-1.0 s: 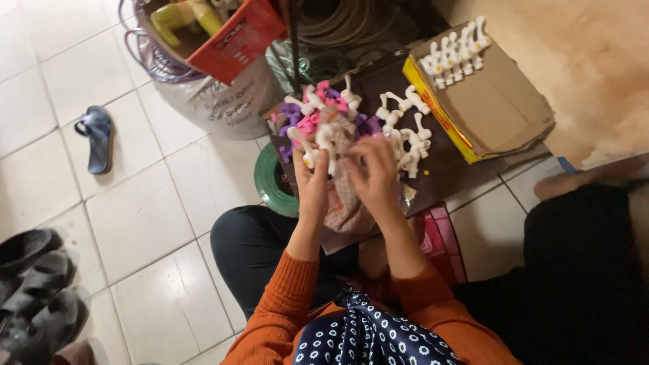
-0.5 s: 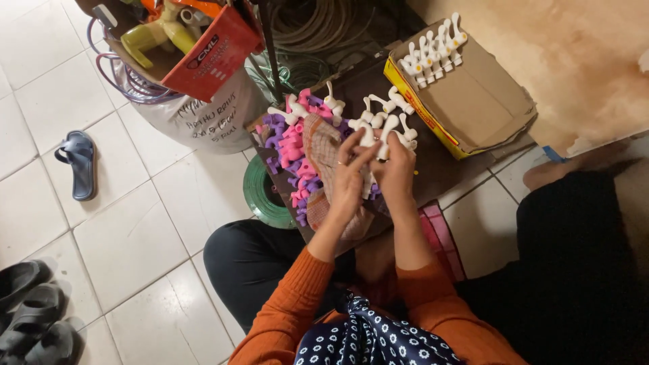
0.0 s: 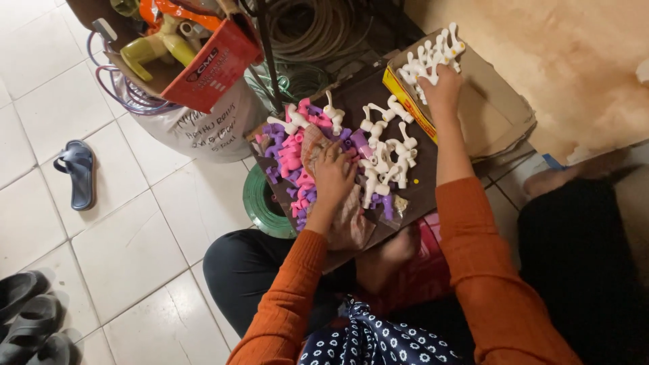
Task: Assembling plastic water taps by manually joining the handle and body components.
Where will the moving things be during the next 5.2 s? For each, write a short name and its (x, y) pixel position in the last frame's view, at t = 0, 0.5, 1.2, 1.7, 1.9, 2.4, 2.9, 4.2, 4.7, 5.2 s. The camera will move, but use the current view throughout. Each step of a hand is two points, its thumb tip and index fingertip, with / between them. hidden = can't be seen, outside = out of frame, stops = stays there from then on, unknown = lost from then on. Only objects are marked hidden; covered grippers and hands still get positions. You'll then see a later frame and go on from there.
white plastic tap: (426, 74) (407, 77) stops
white plastic tap: (334, 114) (334, 114) (334, 114) (334, 114) (331, 113) (329, 111) (314, 144) (322, 193) (315, 204) (315, 182)
pinkish checked cloth: (337, 193) (337, 193) (337, 193) (337, 193) (337, 193) (337, 193) (329, 201) (335, 209) (329, 207) (337, 202)
left hand: (356, 162)/(353, 153) (356, 167)/(352, 158) (352, 168)/(350, 160) (351, 167)/(349, 162) (351, 166)/(347, 159) (348, 164)/(341, 149) (322, 147)/(302, 131) (330, 177)/(327, 178) (306, 174)/(310, 170) (295, 176)/(298, 165)
right hand: (419, 78)/(431, 79) (407, 85)/(414, 76) (411, 92)/(420, 77) (351, 121)/(350, 113) (329, 128)/(337, 113) (332, 125)/(341, 108) (329, 163)/(331, 141) (331, 178)/(340, 160) (332, 191)/(319, 180) (341, 178)/(354, 158)

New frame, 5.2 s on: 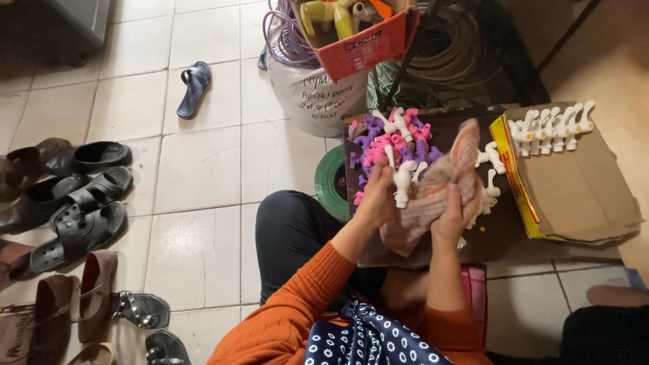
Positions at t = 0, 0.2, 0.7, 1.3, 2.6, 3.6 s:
white plastic tap: (403, 179) (393, 184) (413, 191) (379, 180) (398, 179) (399, 187)
pinkish checked cloth: (436, 198) (399, 189) (419, 194) (409, 194) stops
small white plastic tap fitting: hidden hidden hidden hidden (518, 188) (428, 189)
left hand: (388, 166)/(392, 158) (395, 161)/(396, 150) (439, 198)/(419, 164) (378, 163)/(366, 161) (413, 183)/(408, 172) (422, 195)/(408, 182)
right hand: (444, 180)/(466, 170) (407, 184)/(403, 160) (434, 179)/(431, 178) (410, 182)/(423, 165) (522, 194)/(525, 180) (420, 191)/(426, 181)

